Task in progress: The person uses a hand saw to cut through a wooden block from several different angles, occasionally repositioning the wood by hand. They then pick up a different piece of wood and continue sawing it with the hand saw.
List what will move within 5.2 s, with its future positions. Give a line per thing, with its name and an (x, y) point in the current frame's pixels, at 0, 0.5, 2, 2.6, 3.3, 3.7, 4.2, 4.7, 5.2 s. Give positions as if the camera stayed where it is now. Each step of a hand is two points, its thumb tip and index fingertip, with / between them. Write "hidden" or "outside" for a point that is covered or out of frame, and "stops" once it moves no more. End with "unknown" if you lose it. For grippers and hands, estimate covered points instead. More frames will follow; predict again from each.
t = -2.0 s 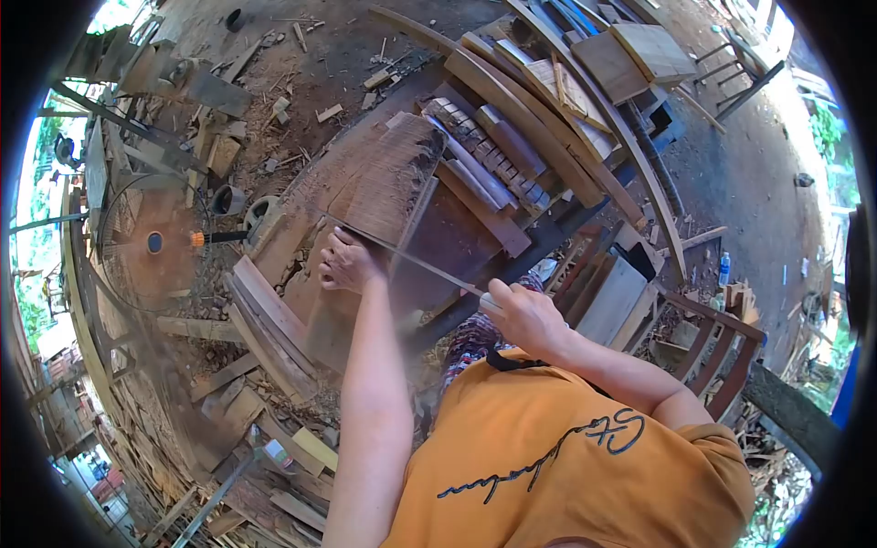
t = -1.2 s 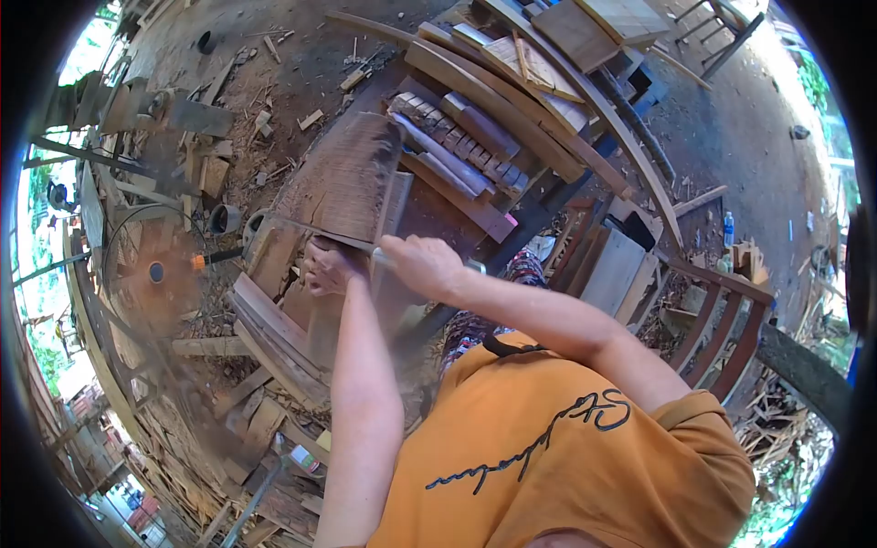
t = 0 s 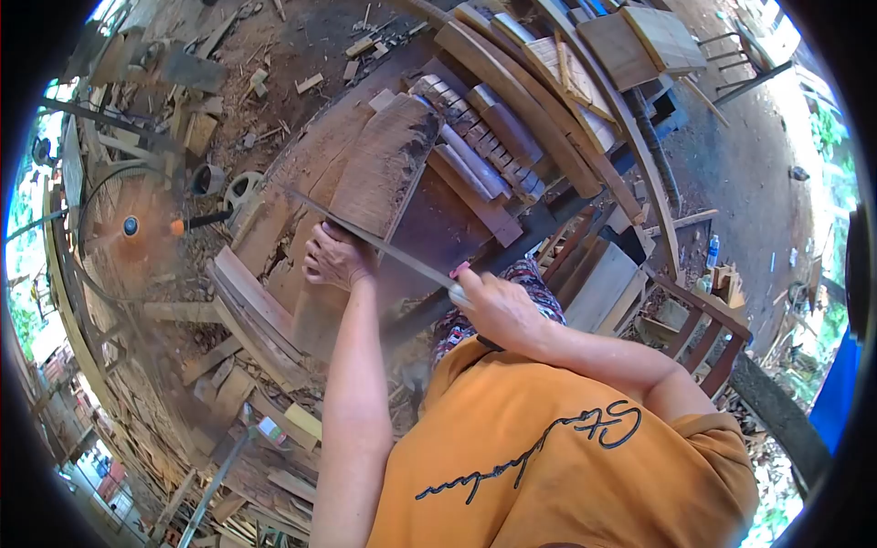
hand saw with pale handle: (393, 252) (412, 259) (400, 260) (363, 233) (336, 225) (343, 221) (371, 250) (376, 249) (357, 233)
right hand: (457, 293)/(457, 280) (466, 296)/(473, 285) (455, 302)/(462, 290) (411, 253)/(415, 239) (394, 256)/(396, 244) (397, 266)/(403, 251) (425, 301)/(435, 286) (433, 298)/(444, 284) (409, 267)/(416, 256)

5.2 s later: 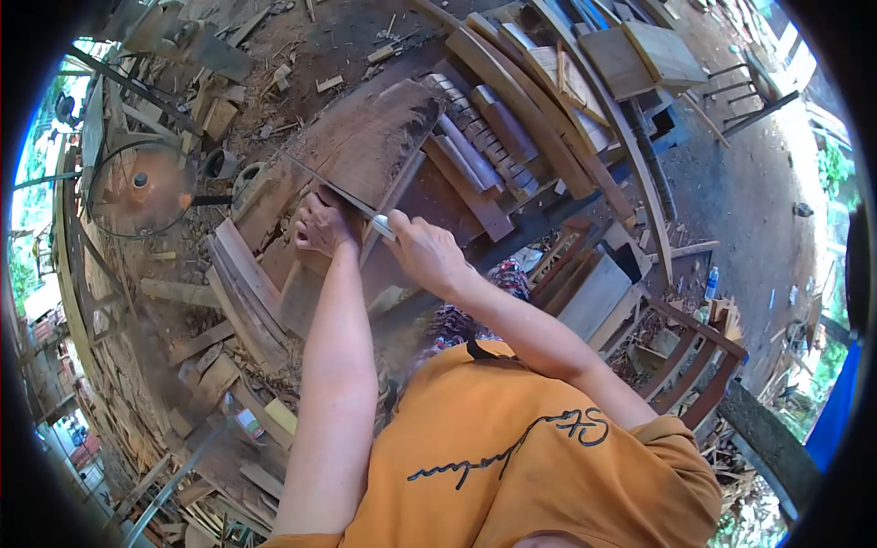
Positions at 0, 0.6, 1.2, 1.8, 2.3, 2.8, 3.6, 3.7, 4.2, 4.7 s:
hand saw with pale handle: (349, 199) (346, 193) (364, 210) (397, 231) (405, 237) (397, 237) (352, 200) (340, 197) (299, 183) (409, 69)
wide wooden plank with dark rough edge: (344, 192) (349, 191) (353, 196) (353, 197) (354, 201) (352, 202) (347, 203) (345, 203) (339, 215) (339, 219)
left hand: (323, 189)/(318, 200) (326, 185)/(320, 196) (325, 192)/(321, 197) (322, 192)/(323, 203) (322, 190)/(322, 201) (322, 188)/(324, 197) (319, 194)/(319, 199) (319, 194)/(319, 201) (320, 191)/(319, 200) (354, 200)/(324, 196)
right hand: (394, 238)/(403, 228) (380, 232)/(388, 221) (395, 241)/(407, 231) (445, 270)/(446, 254) (439, 273)/(450, 263) (433, 282)/(445, 270) (398, 240)/(410, 232) (391, 239)/(406, 231) (353, 215)/(363, 190) (498, 169)/(514, 164)

